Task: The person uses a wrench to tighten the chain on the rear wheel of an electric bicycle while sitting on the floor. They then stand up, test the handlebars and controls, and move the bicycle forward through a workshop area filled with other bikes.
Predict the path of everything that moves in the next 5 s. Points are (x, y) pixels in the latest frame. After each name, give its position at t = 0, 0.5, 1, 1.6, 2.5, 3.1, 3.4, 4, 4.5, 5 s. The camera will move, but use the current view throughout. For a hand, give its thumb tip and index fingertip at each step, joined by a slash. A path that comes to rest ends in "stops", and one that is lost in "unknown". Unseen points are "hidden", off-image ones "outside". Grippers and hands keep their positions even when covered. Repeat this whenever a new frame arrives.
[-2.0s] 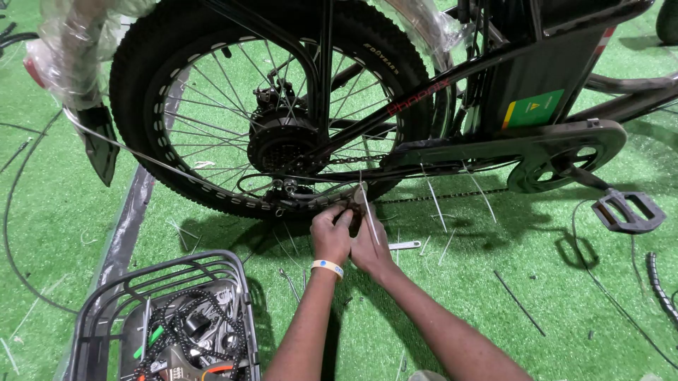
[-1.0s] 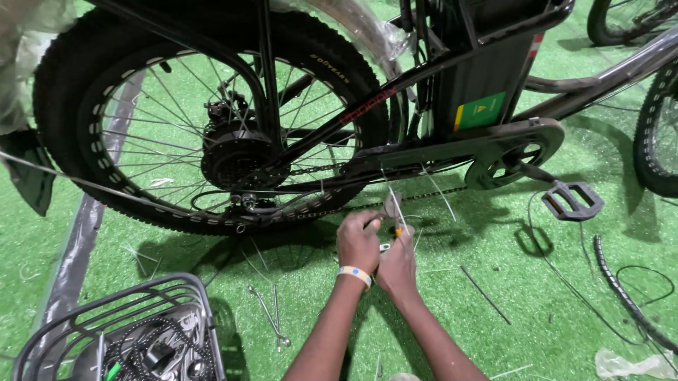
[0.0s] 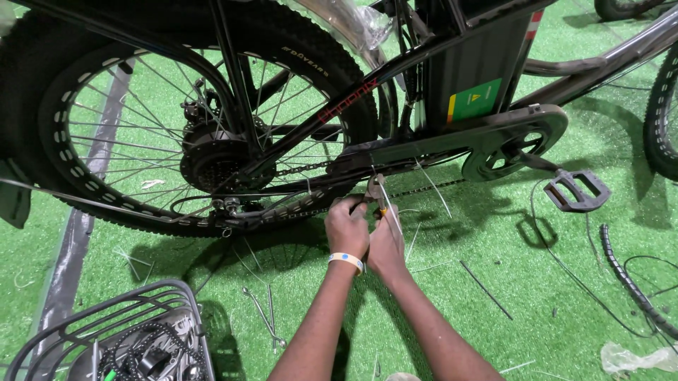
orange-handled cutting pliers: (377, 204) (376, 207) (412, 216) (415, 197) (407, 214) (269, 349) (229, 323) outside stops
silver adjustable wrench: (356, 248) (356, 248) (356, 248) (356, 248) (356, 248) (356, 248) (356, 248) (328, 249) (305, 249) (273, 304)
small silver spanner: (263, 314) (263, 314) (263, 314) (263, 314) (263, 314) (263, 314) (263, 314) (263, 314) (269, 320) (275, 326)
thin silver spanner: (271, 314) (271, 314) (271, 314) (271, 314) (271, 314) (271, 314) (271, 314) (271, 314) (274, 320) (277, 327)
left hand: (362, 207)/(361, 202) (371, 207)/(370, 202) (405, 217)/(403, 209) (407, 191)/(407, 187) (409, 201)/(409, 199) (230, 314)/(215, 336) (97, 337)/(120, 318) outside/(1, 243) (199, 268)/(202, 271) (219, 332)/(215, 336)
right hand: (368, 225)/(376, 216) (360, 230)/(369, 224) (400, 229)/(408, 223) (401, 196)/(412, 196) (378, 211)/(384, 212) (239, 359)/(241, 331) outside/(98, 339) (224, 269)/(235, 258) (292, 260)/(295, 247) (223, 299)/(243, 298)

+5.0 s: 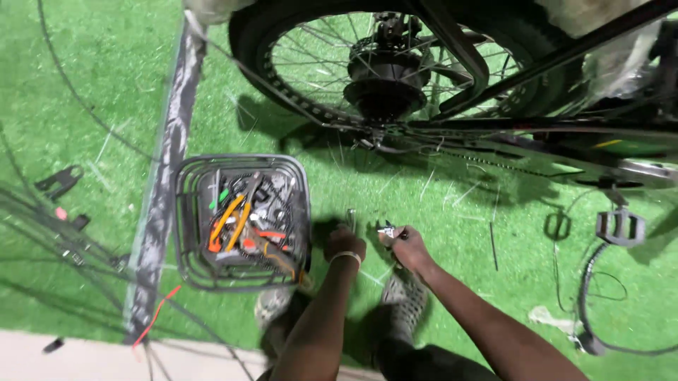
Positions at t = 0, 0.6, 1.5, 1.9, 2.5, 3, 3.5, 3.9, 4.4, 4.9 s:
silver adjustable wrench: (390, 233) (291, 260) hidden hidden hidden hidden hidden hidden hidden hidden
small silver spanner: (352, 219) (289, 247) hidden hidden hidden hidden hidden hidden hidden hidden
thin silver spanner: (354, 221) (292, 249) hidden hidden hidden hidden hidden hidden hidden hidden
left hand: (356, 242)/(347, 238) (268, 278)/(262, 254) outside/(494, 371) unknown
right hand: (381, 235)/(391, 237) (288, 295)/(297, 261) (487, 372)/(481, 361) outside unknown

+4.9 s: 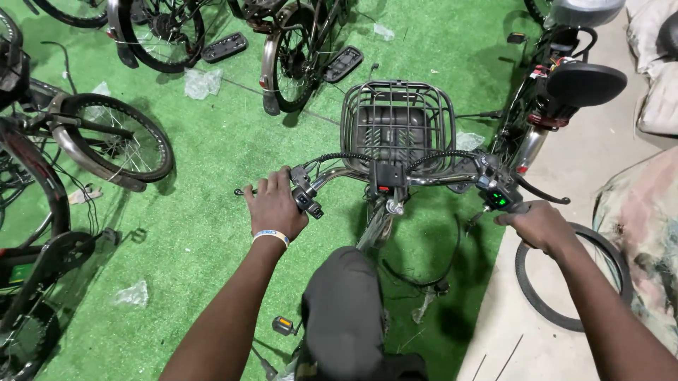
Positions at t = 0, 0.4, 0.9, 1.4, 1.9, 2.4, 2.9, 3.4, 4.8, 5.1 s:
black electric bicycle with front basket: (355, 270) (346, 295) (343, 287) (337, 286) (337, 281) (340, 278) (344, 263) (358, 229) (361, 215) (358, 220)
left hand: (302, 211)/(285, 169) (318, 200)/(307, 152) (305, 185)/(293, 151) (278, 181)/(271, 151) (284, 177)/(269, 139) (284, 176)/(266, 151) (296, 135)/(283, 104) (316, 91)/(304, 73) (309, 83)/(295, 65) (306, 82)/(293, 59)
right hand: (497, 220)/(519, 231) (513, 228)/(528, 242) (501, 232)/(509, 237) (489, 232)/(499, 234) (485, 228)/(491, 230) (483, 226)/(490, 229) (498, 191)/(507, 194) (501, 134)/(514, 141) (493, 103)/(508, 109) (502, 115)/(515, 114)

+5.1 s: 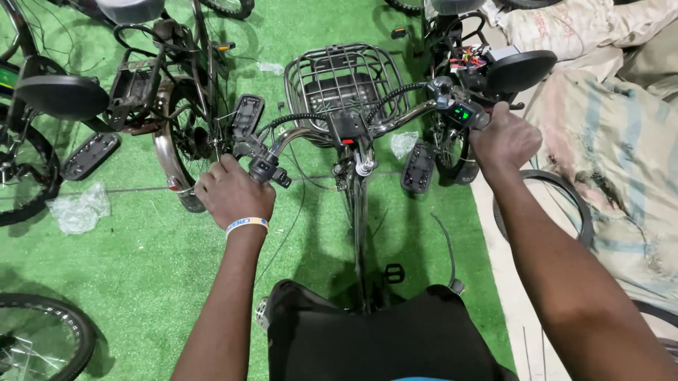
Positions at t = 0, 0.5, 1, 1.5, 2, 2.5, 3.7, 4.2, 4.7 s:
black electric bicycle with front basket: (361, 280) (357, 264) (355, 242) (356, 251) (359, 261) (359, 272) (364, 258) (353, 318) (341, 297)
left hand: (259, 186)/(230, 167) (250, 160)/(218, 138) (253, 134)/(230, 122) (269, 140)/(235, 108) (274, 160)/(237, 127) (260, 185)/(238, 168) (268, 198)/(224, 181) (386, 370)/outside outside
right hand: (483, 130)/(496, 126) (472, 95)/(475, 93) (451, 60)/(465, 67) (458, 60)/(480, 52) (471, 89)/(489, 75) (469, 106)/(485, 81) (425, 126)/(440, 131) (442, 115)/(451, 82) (383, 123)/(400, 119)

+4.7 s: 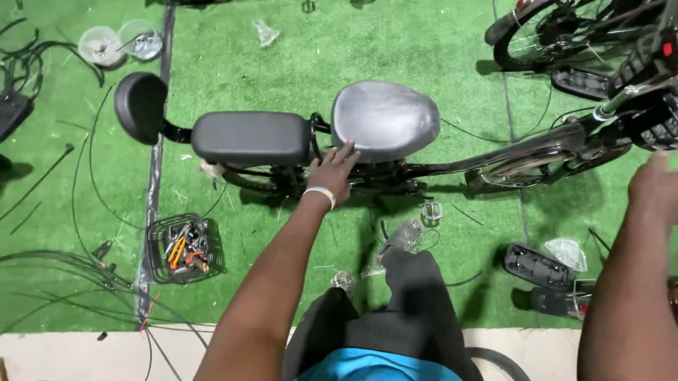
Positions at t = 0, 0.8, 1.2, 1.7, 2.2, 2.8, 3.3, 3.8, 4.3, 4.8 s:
left hand: (344, 185)/(358, 153) (297, 313)/(289, 305) (281, 285)/(281, 275) (278, 249)/(278, 241) (281, 204)/(280, 199) (289, 200)/(289, 197) (290, 200)/(291, 197) (288, 201)/(289, 200) stops
right hand: (661, 151)/(661, 182) (344, 171)/(367, 129) (296, 183)/(328, 166) (271, 237)/(272, 236) (290, 197)/(294, 199) (296, 196)/(297, 197) (302, 199)/(299, 200) (292, 200)/(294, 201) (302, 205)/(300, 204) (293, 199)/(296, 198)

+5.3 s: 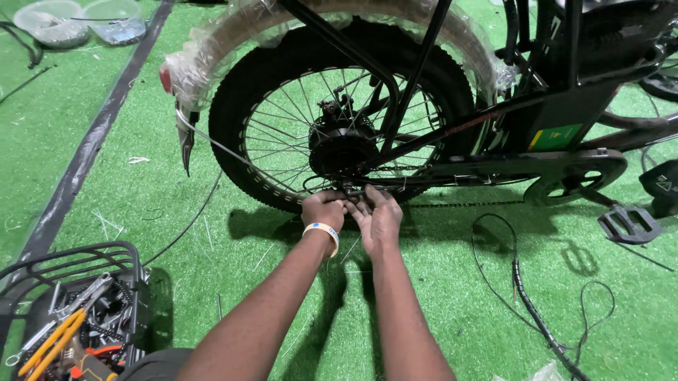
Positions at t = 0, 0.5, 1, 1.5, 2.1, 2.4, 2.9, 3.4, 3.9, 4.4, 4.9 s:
left hand: (341, 202)/(343, 195) (315, 188)/(308, 189) (310, 190)/(309, 193) (302, 174)/(290, 173) (277, 166)/(273, 169) (302, 167)/(301, 172) (300, 173)/(304, 177) (346, 192)/(347, 184) (344, 211)/(353, 195) (335, 195)/(341, 185) (306, 173)/(306, 171)
right hand: (367, 185)/(371, 188) (357, 188)/(362, 187) (357, 186)/(362, 189) (340, 194)/(345, 189) (349, 184)/(348, 190) (348, 184)/(348, 192) (351, 184)/(345, 193) (354, 187)/(353, 194) (356, 190)/(351, 195) (354, 189)/(351, 195) (368, 183)/(362, 182)

